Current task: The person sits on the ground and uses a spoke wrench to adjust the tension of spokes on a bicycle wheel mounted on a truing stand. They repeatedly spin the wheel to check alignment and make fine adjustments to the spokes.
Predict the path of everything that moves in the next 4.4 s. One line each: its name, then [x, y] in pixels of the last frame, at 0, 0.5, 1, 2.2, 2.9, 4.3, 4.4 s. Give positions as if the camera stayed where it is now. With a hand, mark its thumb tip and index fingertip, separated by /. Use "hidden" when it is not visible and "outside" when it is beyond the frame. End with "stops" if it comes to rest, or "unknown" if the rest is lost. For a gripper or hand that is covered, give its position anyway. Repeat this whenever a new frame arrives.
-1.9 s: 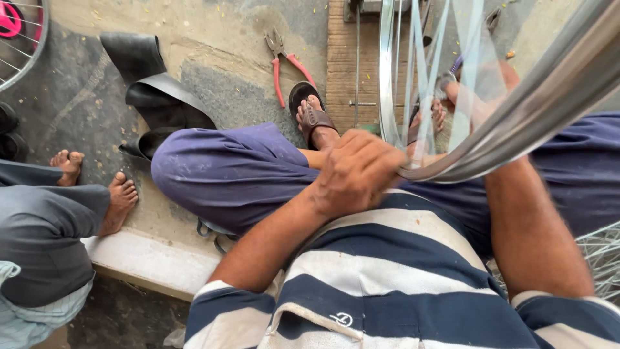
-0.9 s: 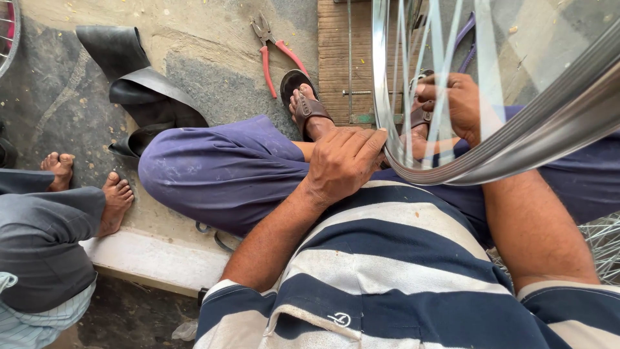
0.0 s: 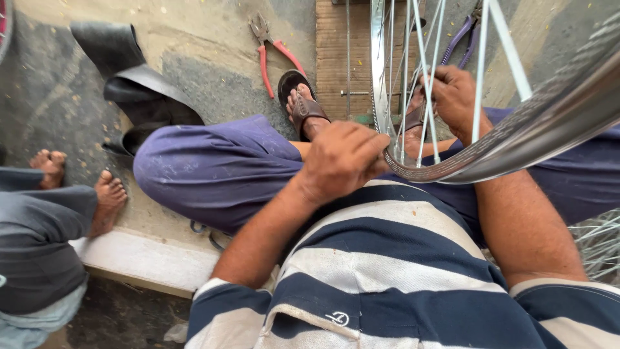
silver spoked bicycle wheel: [475, 82] [495, 52] [490, 49] [494, 40] [503, 43] [506, 38] [508, 37]
round metal spoke wrench: hidden [408, 93] [399, 94] [411, 93] hidden [421, 77] [421, 75]
left hand: [388, 164]/[386, 137] [430, 65]/[415, 4] [433, 58]/outside [426, 67]/outside [430, 63]/outside [430, 92]/[407, 68] [431, 85]/[406, 62]
right hand: [424, 76]/[417, 83] [419, 96]/[412, 71] [415, 92]/[400, 76] [413, 93]/[404, 76] [399, 87]/[408, 67] [436, 90]/[453, 68] [433, 95]/[442, 81]

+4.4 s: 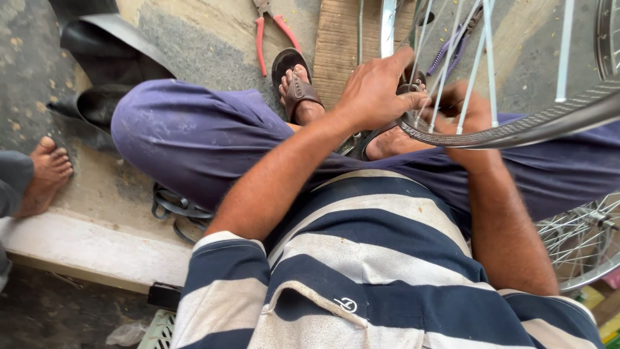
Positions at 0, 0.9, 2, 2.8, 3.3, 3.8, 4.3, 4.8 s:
silver spoked bicycle wheel: [494, 68] [516, 71] [479, 88] [489, 79] [496, 68] stops
round metal spoke wrench: [415, 89] [448, 74] hidden hidden [414, 90] [409, 92] [414, 102] [405, 101]
left hand: [425, 98]/[406, 74] [458, 159]/[454, 135] [384, 139]/[391, 118] [410, 161]/[402, 131] [438, 58]/[426, 18] [439, 57]/[427, 16] [446, 63]/[429, 26] [441, 63]/[426, 26]
right hand: [423, 109]/[432, 98] [462, 76]/[468, 64] [410, 100]/[404, 101] [409, 91]/[406, 96] [423, 93]/[420, 74] [415, 94]/[410, 77] [419, 95]/[415, 72] [407, 114]/[399, 91]

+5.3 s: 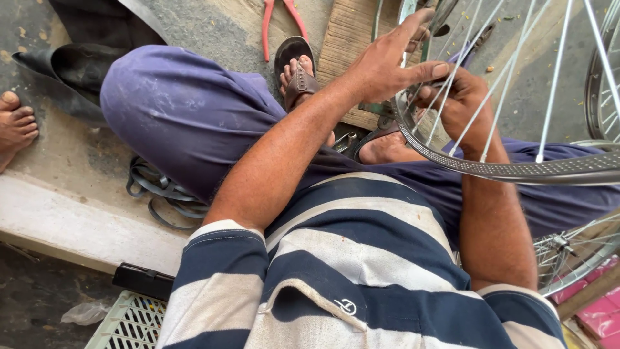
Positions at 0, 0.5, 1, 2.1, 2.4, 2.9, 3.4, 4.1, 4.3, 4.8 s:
silver spoked bicycle wheel: [509, 82] [504, 80] [508, 76] [474, 95] [472, 79] outside outside outside outside [463, 106]
round metal spoke wrench: [414, 95] [413, 96] hidden [400, 91] [402, 95] hidden hidden hidden hidden hidden
left hand: [444, 74]/[429, 8] [443, 78]/[430, 13] [449, 80]/[435, 13] [415, 65]/[415, 56] [410, 65]/[410, 55] [392, 104]/[393, 92] [414, 94]/[416, 66] [387, 163]/[401, 135] [370, 161]/[379, 137] [382, 159]/[394, 141]
right hand: [421, 86]/[418, 76] [421, 96]/[417, 85] [404, 94]/[417, 86] [408, 96]/[408, 79] [403, 100]/[405, 78] [407, 106]/[403, 101] [403, 93]/[405, 79] [427, 85]/[429, 79] [426, 80]/[431, 75] [434, 77]/[445, 80]

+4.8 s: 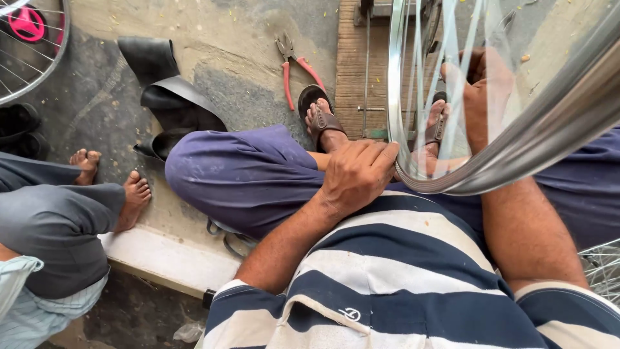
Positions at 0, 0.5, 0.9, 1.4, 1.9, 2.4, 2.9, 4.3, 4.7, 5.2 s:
silver spoked bicycle wheel: [480, 87] [481, 92] [485, 95] [493, 96] [482, 104] stops
round metal spoke wrench: hidden hidden hidden hidden [442, 66] [436, 73] [434, 72] [431, 71] [433, 65] [435, 65]
left hand: [391, 164]/[395, 145] [393, 167]/[394, 147] [408, 188]/[400, 150] [448, 124]/[457, 58] [372, 120]/[373, 107] [371, 112]/[371, 107] [369, 112]/[370, 107] [384, 163]/[385, 148] [384, 163]/[385, 148] [399, 180]/[396, 161]

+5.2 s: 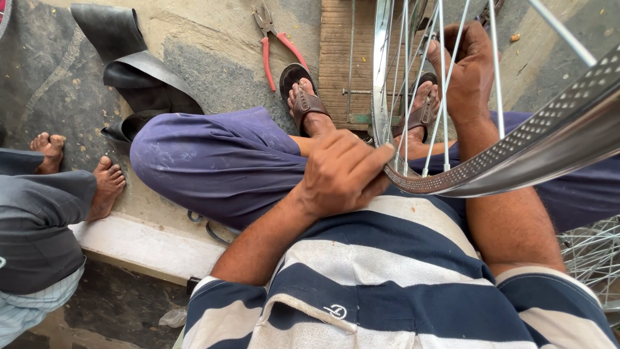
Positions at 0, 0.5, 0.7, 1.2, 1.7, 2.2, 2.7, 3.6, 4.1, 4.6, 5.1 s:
silver spoked bicycle wheel: [480, 87] [477, 91] [482, 80] [517, 32] [533, 20] [524, 16] [531, 23] [525, 33] [509, 43] [519, 52] [495, 69]
round metal spoke wrench: [430, 39] [427, 44] [412, 65] [404, 93] [405, 87] [397, 96] [404, 91] [396, 99] [400, 128] [402, 94] hidden
left hand: [390, 169]/[387, 149] [372, 142]/[375, 128] [362, 128]/[370, 114] [408, 48]/[405, 30] [414, 42]/[410, 24] [412, 49]/[413, 4] [428, 67]/[420, 24] [426, 76]/[417, 41] [426, 85]/[422, 64] [428, 74]/[412, 23] [419, 76]/[408, 40]
right hand: [428, 44]/[442, 41] [430, 45]/[437, 40] [417, 63]/[424, 56] [412, 90]/[412, 70] [397, 99]/[412, 76] [404, 109]/[402, 79] [404, 90]/[404, 78] [382, 116]/[394, 98] [425, 133]/[395, 102] [391, 109]/[393, 90] [404, 78]/[406, 60]

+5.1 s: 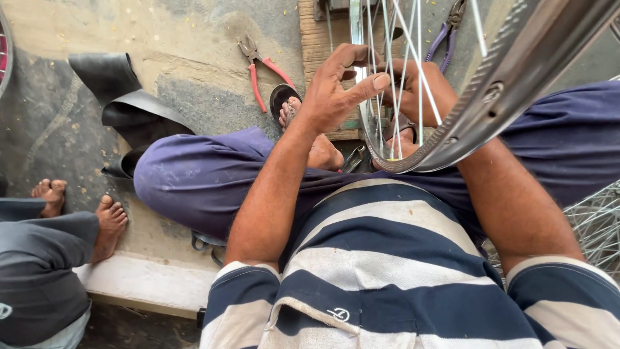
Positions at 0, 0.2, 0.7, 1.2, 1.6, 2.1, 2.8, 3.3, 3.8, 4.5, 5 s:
silver spoked bicycle wheel: [455, 73] [451, 71] [453, 74] [452, 79] [449, 75] [449, 75] [448, 84] [443, 87] [442, 88] [441, 88] [437, 88]
round metal spoke wrench: hidden hidden hidden hidden hidden [370, 120] [397, 96] [415, 81] hidden hidden [403, 107]
left hand: [385, 83]/[374, 55] [384, 84]/[373, 56] [375, 80]/[371, 49] [377, 81]/[359, 31] [378, 85]/[362, 32] [385, 87]/[368, 34] [380, 77]/[358, 26] [376, 161]/[381, 143] [368, 156]/[363, 136] [370, 156]/[364, 136] [388, 169]/[368, 138]
right hand: [376, 88]/[375, 73] [371, 95]/[376, 81] [379, 100]/[368, 71] [371, 99]/[369, 90] [365, 109]/[365, 95] [379, 118]/[367, 105] [388, 90]/[387, 82] [418, 79]/[421, 71] [426, 74]/[431, 58] [393, 104]/[393, 104] [395, 89]/[394, 104]

